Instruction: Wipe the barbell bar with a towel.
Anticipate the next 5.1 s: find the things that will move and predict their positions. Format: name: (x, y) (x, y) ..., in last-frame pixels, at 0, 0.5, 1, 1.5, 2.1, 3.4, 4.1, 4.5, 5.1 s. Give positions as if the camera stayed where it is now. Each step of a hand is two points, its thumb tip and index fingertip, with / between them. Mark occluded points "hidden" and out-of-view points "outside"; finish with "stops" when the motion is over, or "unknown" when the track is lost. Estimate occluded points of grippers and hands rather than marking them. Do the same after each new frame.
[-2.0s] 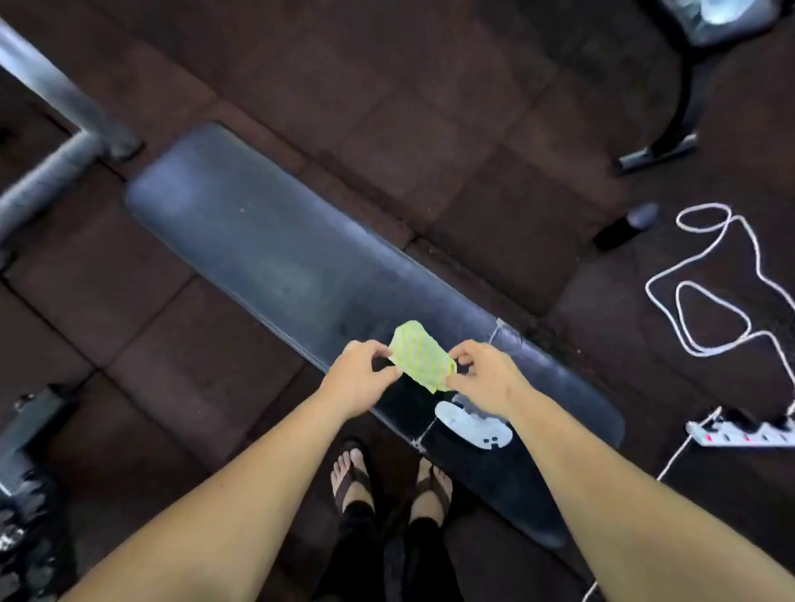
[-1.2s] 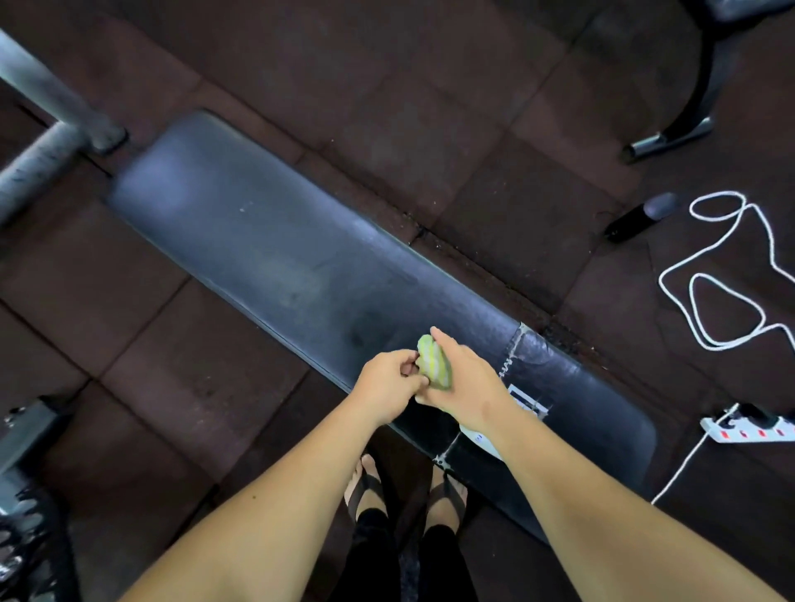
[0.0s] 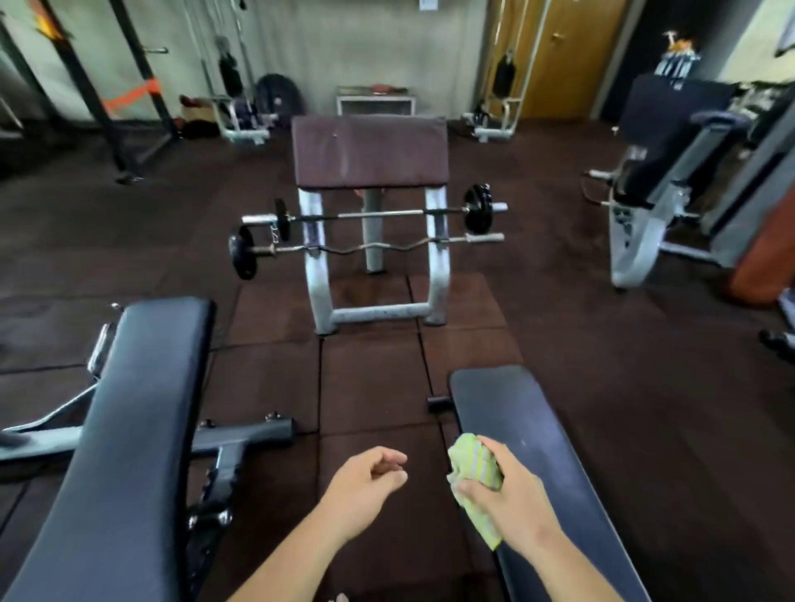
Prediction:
green and yellow striped towel: (476, 478) (379, 327) (390, 244) (391, 197) (378, 180) (370, 217) (336, 218) (326, 218) (327, 218)
left hand: (404, 482)/(408, 470) (307, 325)/(311, 324) (333, 241)/(336, 240) (344, 192)/(346, 194) (345, 185)/(345, 185) (329, 218)/(330, 211) (307, 224)/(305, 213) stops
right hand: (458, 486)/(469, 447) (372, 329)/(378, 303) (385, 245)/(389, 230) (386, 194)/(392, 185) (374, 180)/(379, 175) (373, 219)/(376, 213) (342, 216)/(343, 213) (325, 216)/(326, 213) (326, 216)/(327, 213)

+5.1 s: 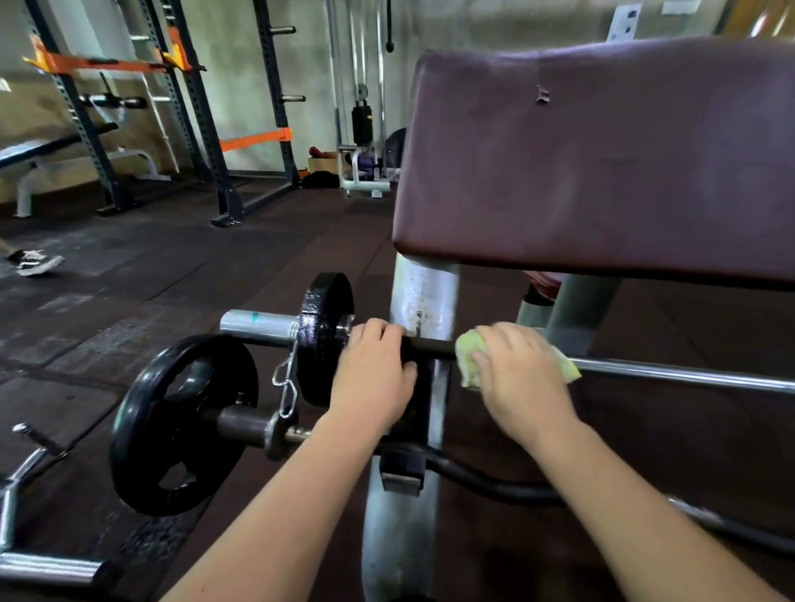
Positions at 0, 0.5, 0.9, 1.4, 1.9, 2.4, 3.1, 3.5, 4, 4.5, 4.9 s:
green and yellow striped towel: (475, 357) (599, 367) (559, 365) (598, 368) (774, 384) outside outside (786, 390) (620, 365) (547, 358) (626, 372)
left hand: (412, 364)/(406, 335) (475, 368)/(477, 342) (506, 376)/(504, 345) (565, 384)/(564, 352) (605, 391)/(599, 355) (647, 397)/(641, 361) (641, 406)/(642, 362) (630, 399)/(629, 357) (575, 395)/(571, 349) (507, 389)/(499, 344) (450, 384)/(441, 340)
right hand: (473, 354)/(474, 339) (612, 360)/(607, 352) (567, 373)/(560, 345) (609, 372)/(604, 350) outside/(779, 375) outside outside outside (627, 388)/(613, 348) (546, 375)/(534, 341) (616, 381)/(604, 349)

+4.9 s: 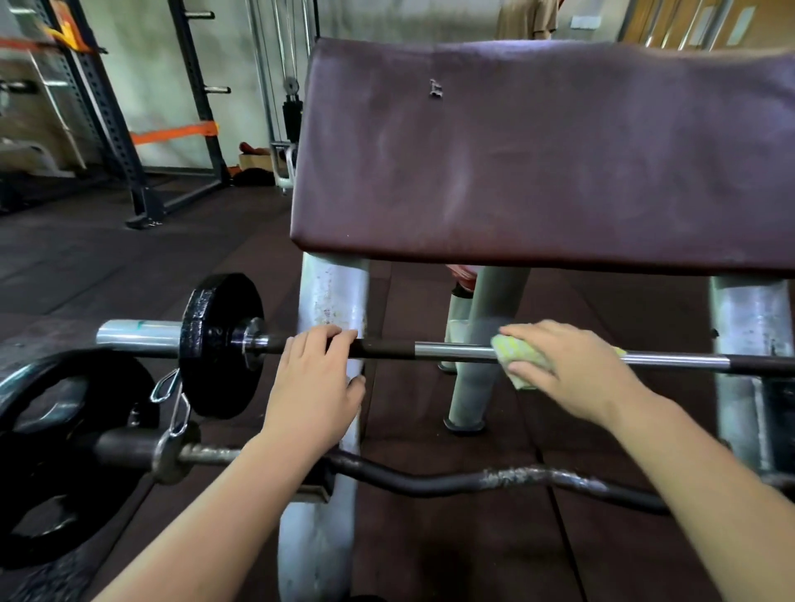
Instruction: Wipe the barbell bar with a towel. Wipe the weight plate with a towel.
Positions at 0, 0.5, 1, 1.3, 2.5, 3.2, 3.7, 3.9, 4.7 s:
green and yellow striped towel: (519, 356) (431, 343) (590, 357) (569, 344) (101, 184) (122, 317) (116, 332) (134, 327) (134, 327)
left hand: (355, 383)/(346, 338) (340, 380)/(331, 336) (404, 377)/(386, 336) (419, 367)/(401, 331) outside/(14, 185) (47, 304)/(63, 299) (1, 326)/(44, 318) outside/(44, 313) (22, 310)/(52, 305)
right hand: (509, 366)/(502, 336) (362, 369)/(352, 333) (595, 374)/(581, 339) (580, 357)/(554, 324) (83, 181)/(97, 165) (125, 317)/(145, 298) (115, 349)/(127, 322) (124, 331)/(152, 315) (137, 323)/(157, 310)

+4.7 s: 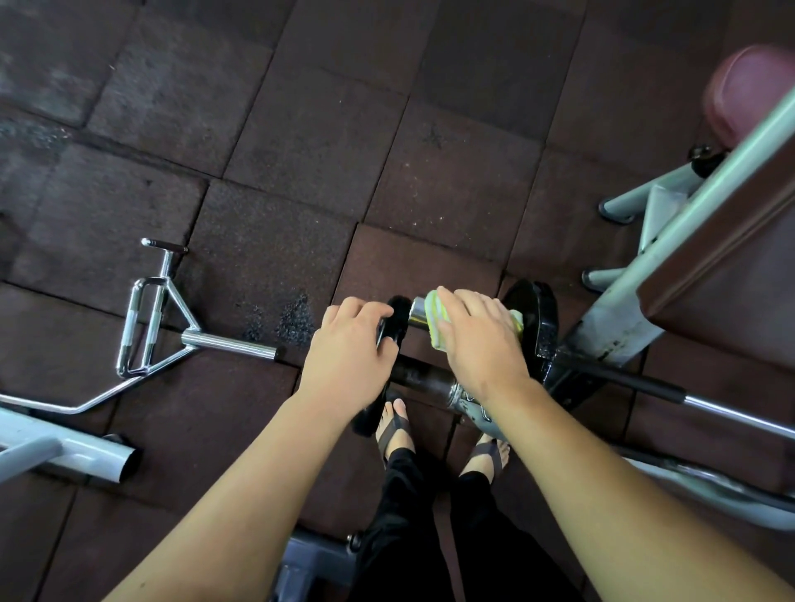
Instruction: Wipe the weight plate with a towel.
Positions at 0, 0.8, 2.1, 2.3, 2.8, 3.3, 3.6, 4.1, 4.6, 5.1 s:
green and yellow striped towel: (439, 317) (422, 311) (427, 312) (418, 304) (419, 305) (428, 310) (415, 305) (438, 312) (439, 316) outside
left hand: (384, 337)/(386, 309) (385, 343)/(385, 317) (388, 340)/(387, 314) (386, 342)/(385, 317) (389, 343)/(388, 317) (392, 346)/(391, 320) (400, 361)/(399, 334) (396, 362)/(393, 343) (401, 373)/(398, 345) (720, 472)/(730, 408)
right hand: (446, 321)/(448, 287) (426, 334)/(423, 290) (430, 314)/(434, 287) (413, 310)/(418, 280) (418, 332)/(422, 291) (426, 321)/(438, 286) (416, 320)/(422, 280) (433, 328)/(447, 286) (446, 341)/(442, 295) outside

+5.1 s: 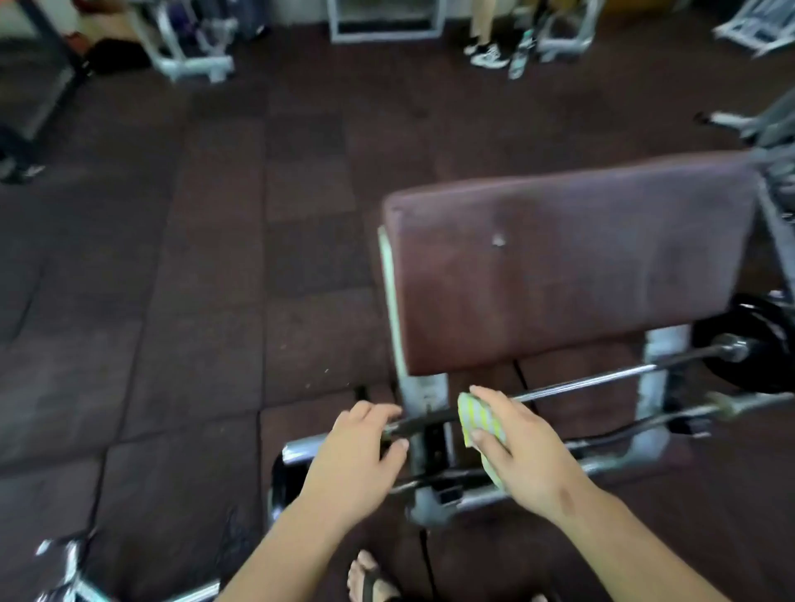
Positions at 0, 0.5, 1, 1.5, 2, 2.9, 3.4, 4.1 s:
green and yellow striped towel: (481, 426) outside outside outside outside (780, 323) outside (776, 326)
left hand: (405, 437)/(404, 405) outside/(789, 463) outside outside outside outside/(789, 286) stops
right hand: (477, 434)/(472, 389) outside outside outside outside (787, 333)/(775, 316) outside/(765, 319) (784, 328)/(773, 322)

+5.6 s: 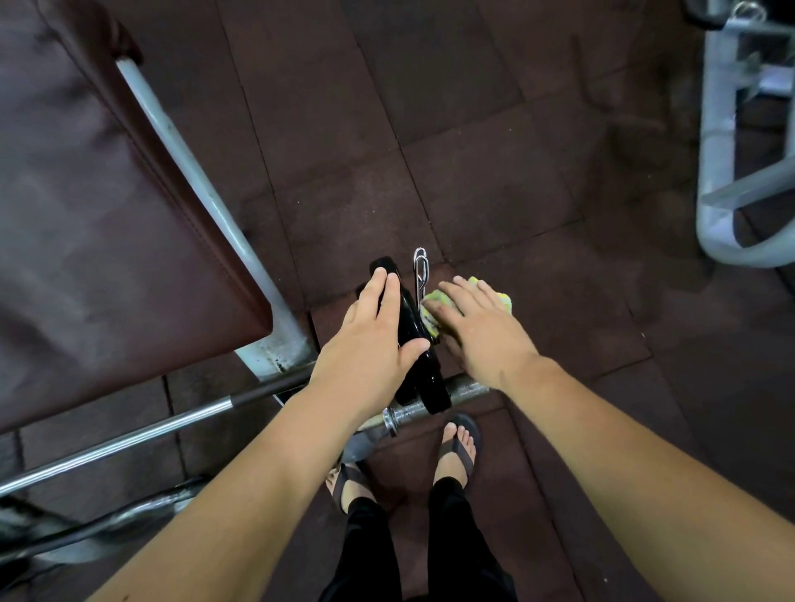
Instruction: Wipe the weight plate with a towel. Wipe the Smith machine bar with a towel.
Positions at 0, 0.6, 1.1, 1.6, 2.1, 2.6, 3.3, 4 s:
green and yellow striped towel: (466, 307) (478, 312) (267, 350) outside hidden outside hidden hidden
left hand: (426, 334)/(392, 268) (423, 337)/(392, 266) (188, 412)/(156, 336) outside unknown
right hand: (451, 334)/(433, 299) (503, 347)/(465, 309) (279, 361)/(200, 305) outside unknown

